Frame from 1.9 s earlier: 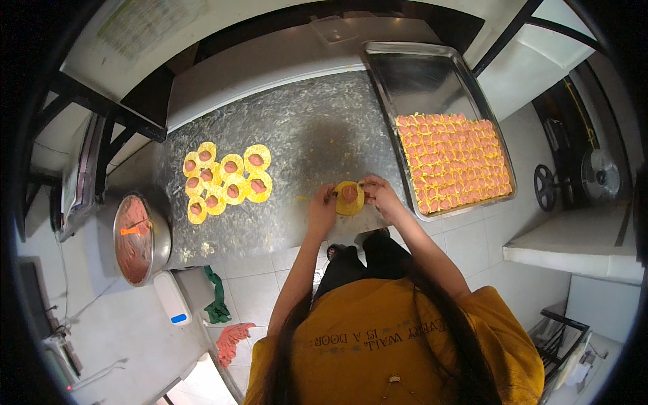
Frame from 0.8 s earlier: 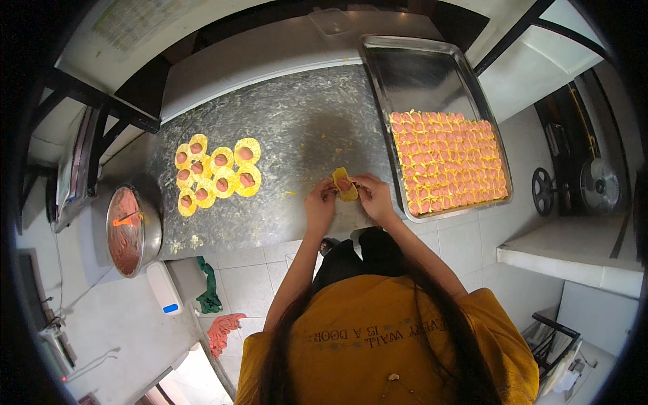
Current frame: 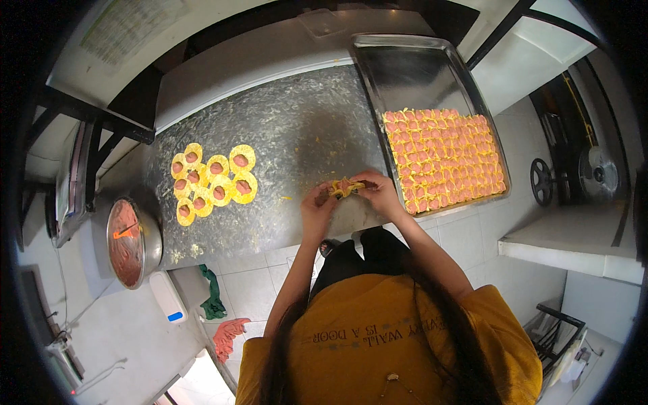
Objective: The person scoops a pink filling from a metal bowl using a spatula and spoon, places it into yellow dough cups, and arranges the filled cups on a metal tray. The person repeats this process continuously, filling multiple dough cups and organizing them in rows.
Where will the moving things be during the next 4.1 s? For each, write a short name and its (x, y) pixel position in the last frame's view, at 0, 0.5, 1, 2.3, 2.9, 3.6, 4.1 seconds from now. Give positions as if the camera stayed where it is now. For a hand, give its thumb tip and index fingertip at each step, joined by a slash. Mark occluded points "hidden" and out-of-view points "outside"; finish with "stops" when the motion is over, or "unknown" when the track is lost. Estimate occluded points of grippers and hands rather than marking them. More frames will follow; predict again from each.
yellow dough wrapper with pink filling: (343, 187) (351, 200) stops
left hand: (334, 196)/(331, 188) (350, 208)/(343, 195) (356, 206)/(350, 198) (350, 203)/(346, 193) (349, 207)/(348, 195) (350, 205)/(348, 193) (269, 205)/(268, 206)
right hand: (359, 193)/(352, 178) (358, 201)/(351, 190) (362, 203)/(357, 194) (360, 198)/(357, 193) (360, 204)/(354, 191) (364, 200)/(356, 189) (362, 203)/(352, 194)

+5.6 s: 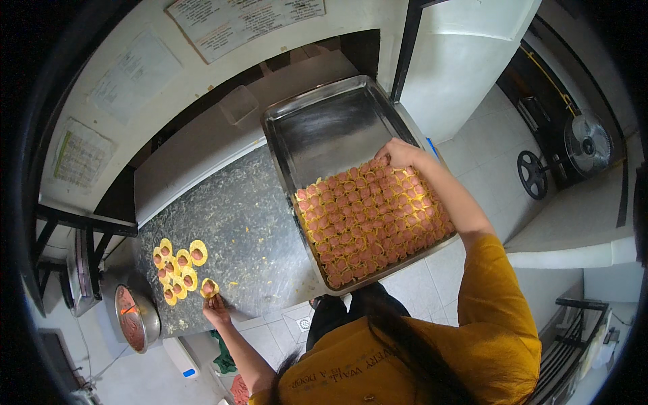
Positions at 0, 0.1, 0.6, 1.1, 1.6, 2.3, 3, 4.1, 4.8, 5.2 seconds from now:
yellow dough wrapper with pink filling: (209, 289) (210, 285) (211, 290) (256, 285) (252, 287) (253, 286) (264, 292) stops
left hand: (204, 297)/(207, 292) (203, 294)/(207, 288) (209, 296)/(211, 289) (256, 283)/(257, 277) (260, 285)/(259, 275) (261, 288)/(257, 281) (275, 289)/(269, 282) stops
right hand: (391, 164)/(377, 158) (393, 159)/(379, 155) (298, 225)/(281, 216) (274, 271)/(270, 262) (272, 280)/(266, 273) (282, 278)/(273, 270) (284, 282)/(273, 276) stops

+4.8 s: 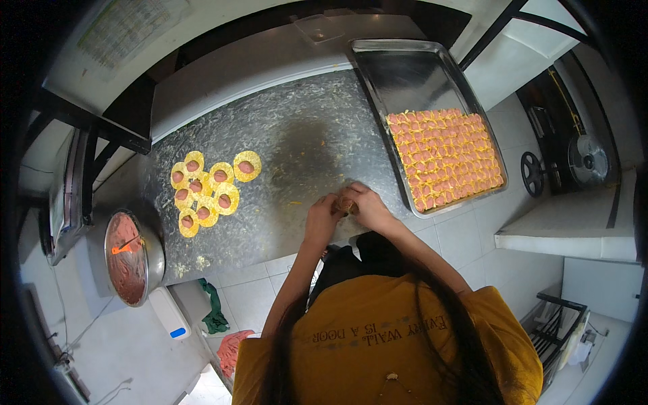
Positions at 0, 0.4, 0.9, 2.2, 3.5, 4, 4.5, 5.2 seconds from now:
yellow dough wrapper with pink filling: (345, 205) (345, 203) (345, 205) (457, 107) hidden hidden hidden hidden
yellow dough wrapper with pink filling: (246, 166) (246, 166) (246, 166) (254, 179) (268, 189) (298, 194) (316, 198) (322, 193)
left hand: (342, 211)/(338, 201) (343, 210)/(337, 200) (343, 210)/(339, 201) (251, 192)/(246, 203) (255, 205)/(253, 206) (283, 196)/(286, 192) (304, 207)/(305, 199) (317, 205)/(312, 197)
right hand: (353, 206)/(344, 200) (354, 204)/(346, 198) (356, 206)/(344, 195) (462, 109)/(454, 102) (448, 99)/(439, 87) (316, 181)/(310, 170) (331, 195)/(324, 188) (338, 199)/(331, 187)

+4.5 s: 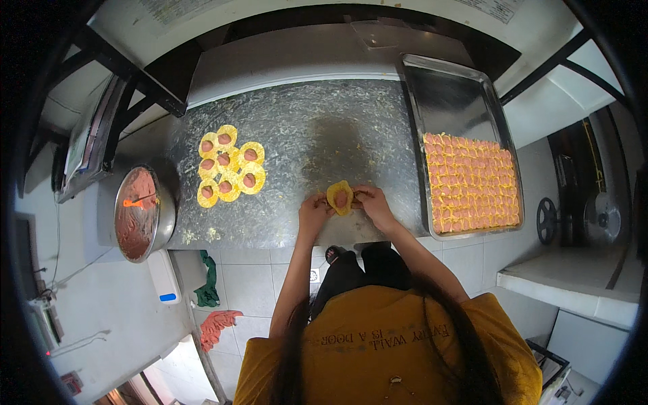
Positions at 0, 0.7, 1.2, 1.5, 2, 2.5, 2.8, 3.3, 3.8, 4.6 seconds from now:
yellow dough wrapper with pink filling: (340, 197) (349, 194) (363, 204) (366, 210) (368, 212) (367, 212) stops
left hand: (326, 204)/(328, 196) (340, 205)/(337, 196) (351, 210)/(349, 204) (361, 216)/(357, 203) (364, 217)/(359, 207) (362, 218)/(359, 208) (364, 214)/(359, 206) (361, 214)/(359, 204) (359, 215)/(357, 206) (352, 218)/(354, 206)
right hand: (355, 198)/(350, 190) (361, 204)/(358, 191) (370, 211)/(363, 193) (373, 210)/(366, 199) (372, 214)/(367, 205) (372, 213)/(367, 204) (372, 210)/(367, 201) (371, 211)/(367, 207) (374, 211)/(367, 205) (368, 214)/(362, 199)

